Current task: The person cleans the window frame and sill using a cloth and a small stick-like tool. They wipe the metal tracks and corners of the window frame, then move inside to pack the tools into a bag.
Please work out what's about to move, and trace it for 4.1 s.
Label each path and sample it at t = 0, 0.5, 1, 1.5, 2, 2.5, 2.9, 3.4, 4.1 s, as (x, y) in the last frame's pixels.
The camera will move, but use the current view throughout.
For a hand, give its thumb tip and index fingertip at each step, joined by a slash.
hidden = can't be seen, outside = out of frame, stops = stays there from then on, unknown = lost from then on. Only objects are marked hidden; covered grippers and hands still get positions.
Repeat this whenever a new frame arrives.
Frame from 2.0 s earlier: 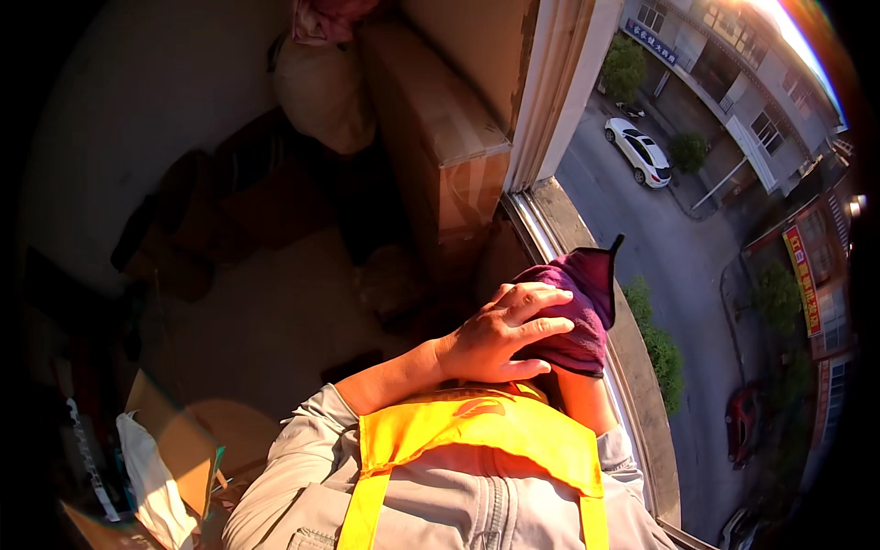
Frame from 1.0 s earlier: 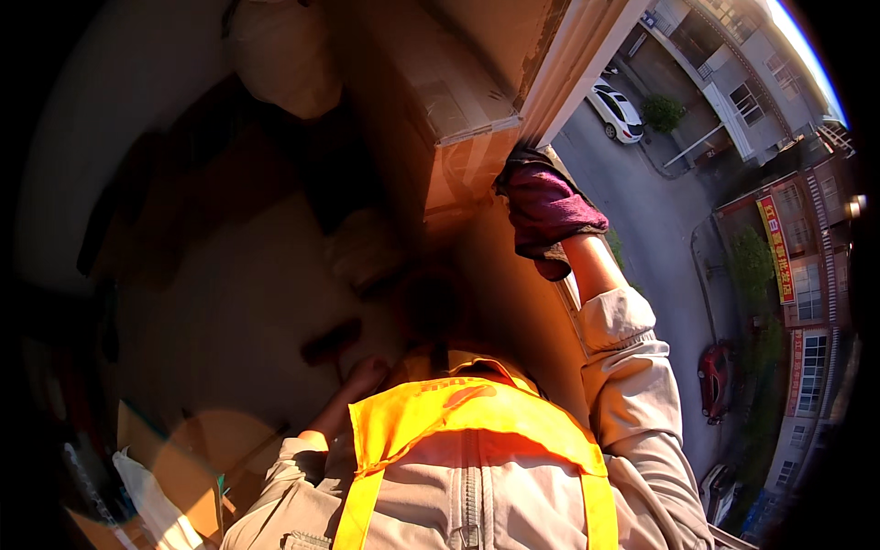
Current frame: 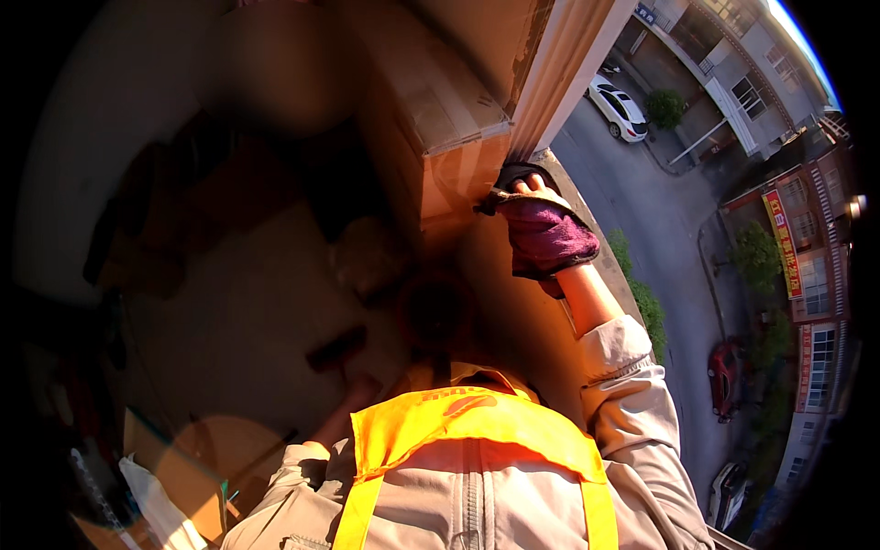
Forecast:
purple and brown cloth: (542, 228) (598, 360) (631, 466) (590, 365) (507, 227) (560, 220) (540, 352) (655, 498) (606, 367)
small wooden stick: (529, 198) (580, 339) (580, 336) (580, 334) (604, 289) (630, 228) (527, 408) outside (641, 512)
left hand: (382, 383)/(381, 384) (393, 382)/(394, 380) (358, 377)/(360, 375) (382, 368)/(384, 362) (371, 378)/(372, 370) (370, 340)/(374, 331) (505, 360)/(532, 335) (621, 503)/(651, 499) (593, 352)/(612, 341)
right hand: (516, 216)/(509, 198) (577, 341)/(591, 328) (632, 444)/(645, 442) (567, 341)/(599, 326) (519, 186)/(531, 182) (595, 212)/(605, 189) (541, 400)/(552, 379) (646, 544)/(651, 536) (654, 499)/(660, 491)

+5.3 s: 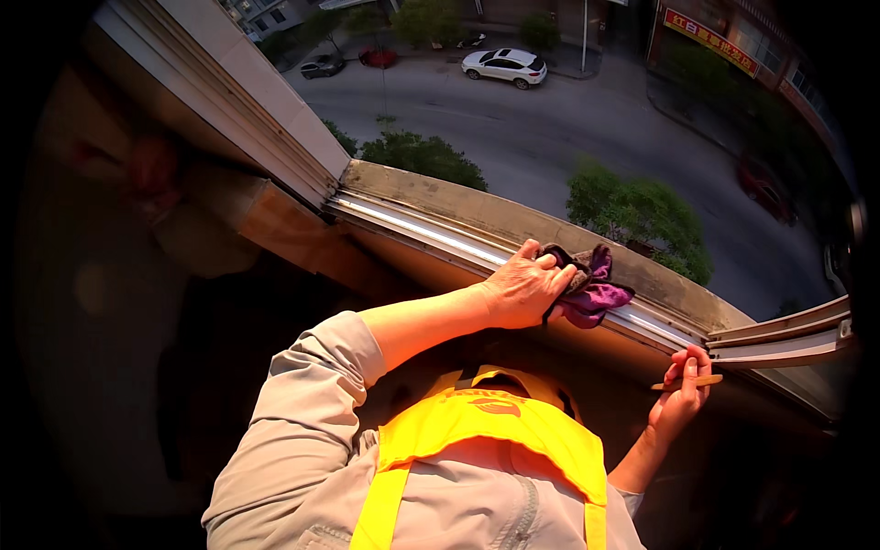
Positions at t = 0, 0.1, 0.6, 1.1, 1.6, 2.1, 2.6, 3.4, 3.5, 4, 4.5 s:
purple and brown cloth: (586, 285) (511, 252) (370, 190) (466, 87) (631, 326) (402, 244) (400, 233) (673, 427) (679, 438) (668, 426) (664, 448)
small wooden stick: (687, 382) (674, 370) (624, 341) (639, 368) (660, 366) (683, 363) (706, 360) hidden hidden hidden hidden
left hand: (557, 311)/(570, 270) (482, 271)/(490, 234) (346, 192)/(345, 185) (471, 90)/(463, 74) (589, 315)/(599, 295) (323, 220)/(341, 210) (373, 191)/(377, 194) unknown
right hand: (692, 358)/(691, 348) (674, 346)/(673, 335) (612, 316)/(608, 305) (641, 337)/(639, 324) (649, 335)/(641, 322) (481, 277)/(477, 279) (688, 341)/(685, 335) (705, 441)/(707, 415) (709, 448)/(711, 422) (704, 439)/(702, 410) (695, 462)/(692, 434)

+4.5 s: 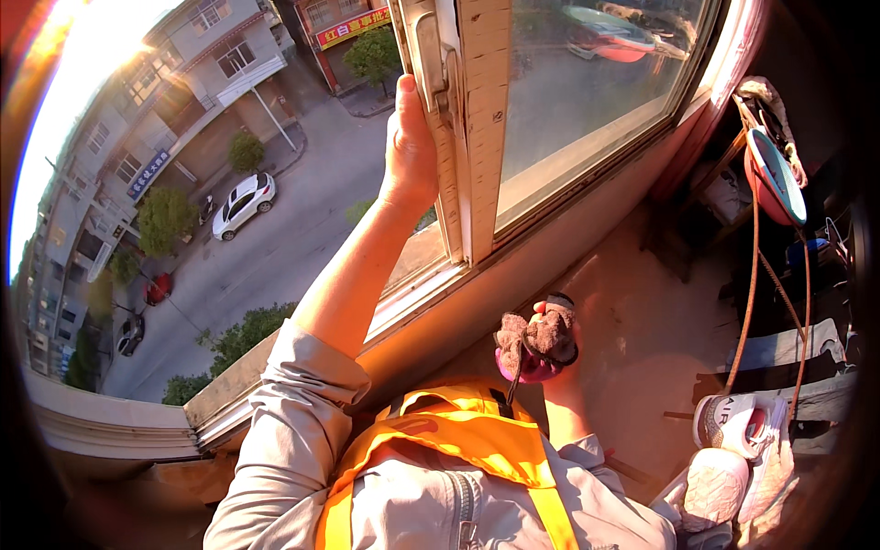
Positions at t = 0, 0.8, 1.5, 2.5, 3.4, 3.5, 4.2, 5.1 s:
purple and brown cloth: (535, 342) (474, 356) (354, 364) (230, 441) (315, 448) (294, 441) (196, 397) hidden
sliding window sash with dark latch: (557, 96) (266, 209) (264, 203) (188, 312) (169, 212) stops
left hand: (407, 75)/(457, 76) (126, 337)/(169, 295) (216, 341)/(217, 342) (137, 419)/(134, 416) (279, 429)/(289, 401) (260, 429)/(267, 395) (214, 362)/(182, 381) unknown
right hand: (576, 315)/(541, 309) (507, 321)/(472, 322) (347, 342)/(345, 339) (213, 433)/(204, 410) (295, 433)/(270, 414) (285, 413)/(263, 392) (280, 339)/(273, 333) (296, 340)/(290, 332)

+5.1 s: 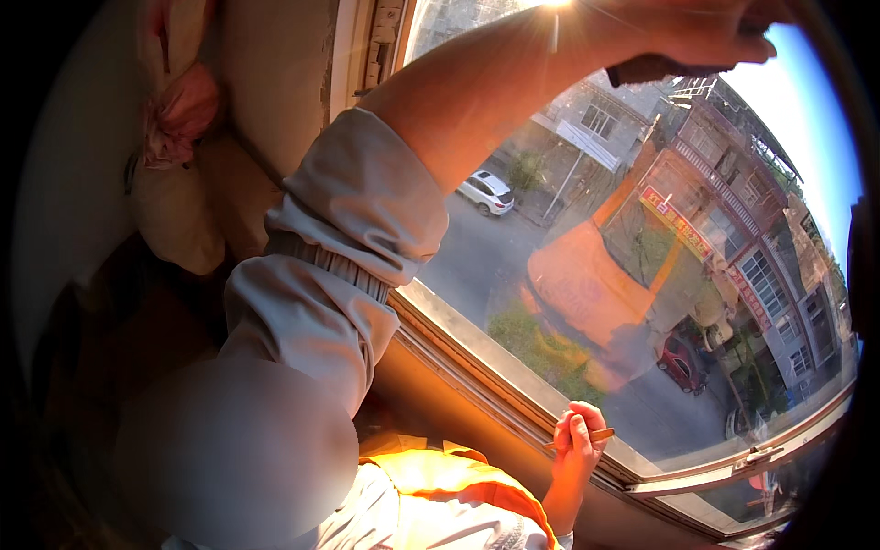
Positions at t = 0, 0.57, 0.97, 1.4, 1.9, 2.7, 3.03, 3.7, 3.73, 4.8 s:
purple and brown cloth: (667, 66) (585, 210) (539, 52) (491, 299) (774, 193) hidden hidden (612, 461) (610, 457) (389, 223)
small wooden stick: (583, 439) (610, 497) (610, 494) (618, 496) (617, 520) (617, 525) (608, 531) (589, 545) (590, 546) (585, 500)
left hand: (768, 142)/(789, 89) (551, 233)/(579, 206) outside (524, 319)/(511, 273) (774, 209)/(812, 159) unknown
right hand: (582, 421)/(582, 411) (621, 478)/(622, 469) (620, 477)/(621, 467) (618, 477)/(618, 467) (621, 501)/(623, 494) (615, 513)/(617, 504) (608, 524)/(613, 509) (595, 529)/(598, 522) (595, 530)/(598, 524) (583, 481)/(581, 475)

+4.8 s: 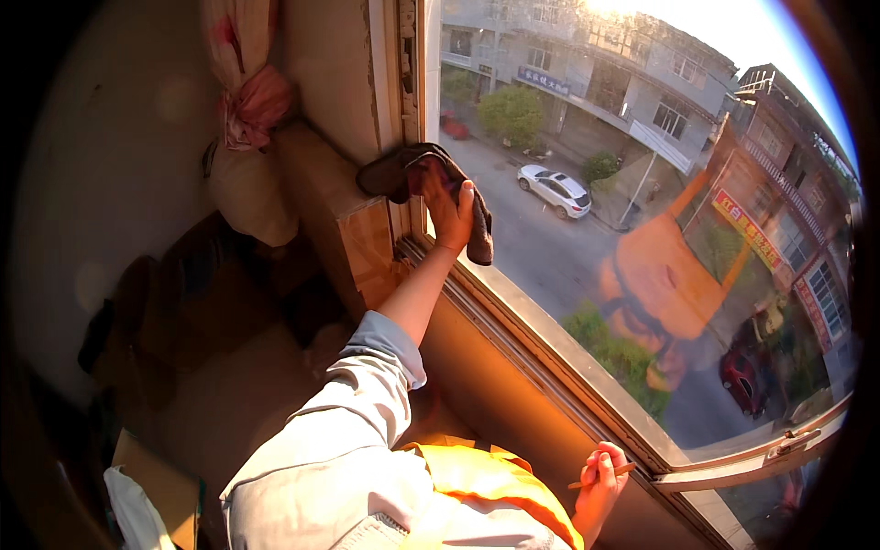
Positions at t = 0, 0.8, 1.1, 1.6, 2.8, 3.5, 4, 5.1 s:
purple and brown cloth: (429, 186) (723, 179) (733, 417) (624, 440) (515, 379) (389, 361) (373, 361) (465, 373)
small wooden stick: (604, 476) (628, 490) (644, 532) (682, 509) hidden hidden hidden (505, 383)
sliding window sash with metal handle: (763, 495) (763, 495) (763, 495) hidden (729, 327) (572, 224) (546, 223) (782, 464)
left hand: (471, 184)/(429, 165) (760, 237)/(779, 184) (710, 438)/(736, 435) (608, 456)/(625, 454) (501, 384)/(519, 360) (390, 358)/(389, 339) (371, 358)/(370, 342) (464, 344)/(483, 350)
right hand: (605, 453)/(604, 446) (632, 470)/(634, 461) (655, 510)/(661, 501) (686, 491)/(697, 484) (559, 373)/(569, 359) (451, 267)/(451, 239) (402, 252)/(424, 215) (481, 393)/(482, 393)

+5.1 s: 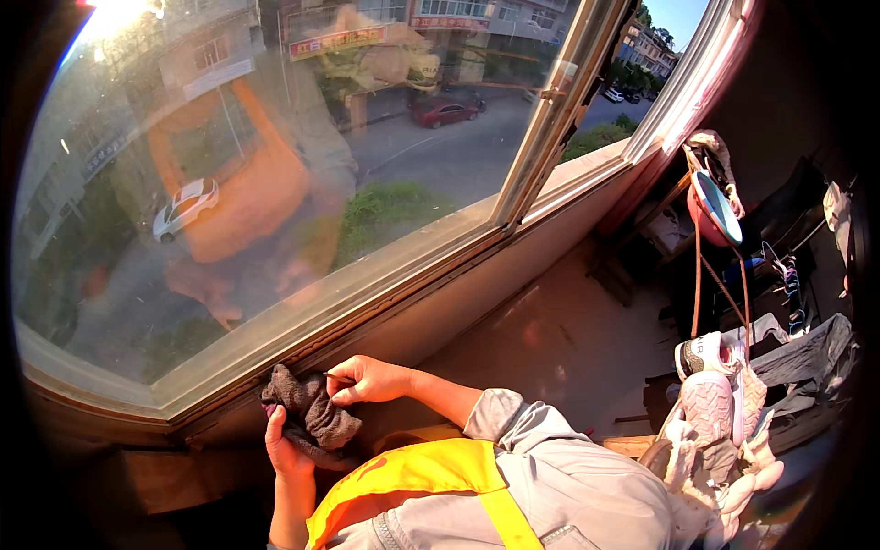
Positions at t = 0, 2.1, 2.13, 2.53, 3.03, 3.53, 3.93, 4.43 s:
purple and brown cloth: (311, 414) (439, 326) (449, 321) (527, 268) (507, 243) (546, 223) (519, 225) (511, 227)
small wooden stick: (330, 374) (580, 155) (581, 155) (579, 153) (562, 155) (560, 154) (569, 148) (597, 154)
left hand: (280, 408)/(290, 387) (457, 317)/(432, 334) (467, 312)/(443, 331) (533, 260)/(517, 268) (521, 244)/(506, 240) (557, 221)/(548, 217) (534, 228)/(523, 225) (518, 225)/(513, 229)
right hand: (335, 403)/(336, 400) (586, 163)/(575, 158) (588, 162)/(576, 158) (580, 157)/(571, 156) (564, 160)/(557, 162) (562, 159)/(555, 161) (570, 153)/(563, 155) (598, 158)/(591, 159)

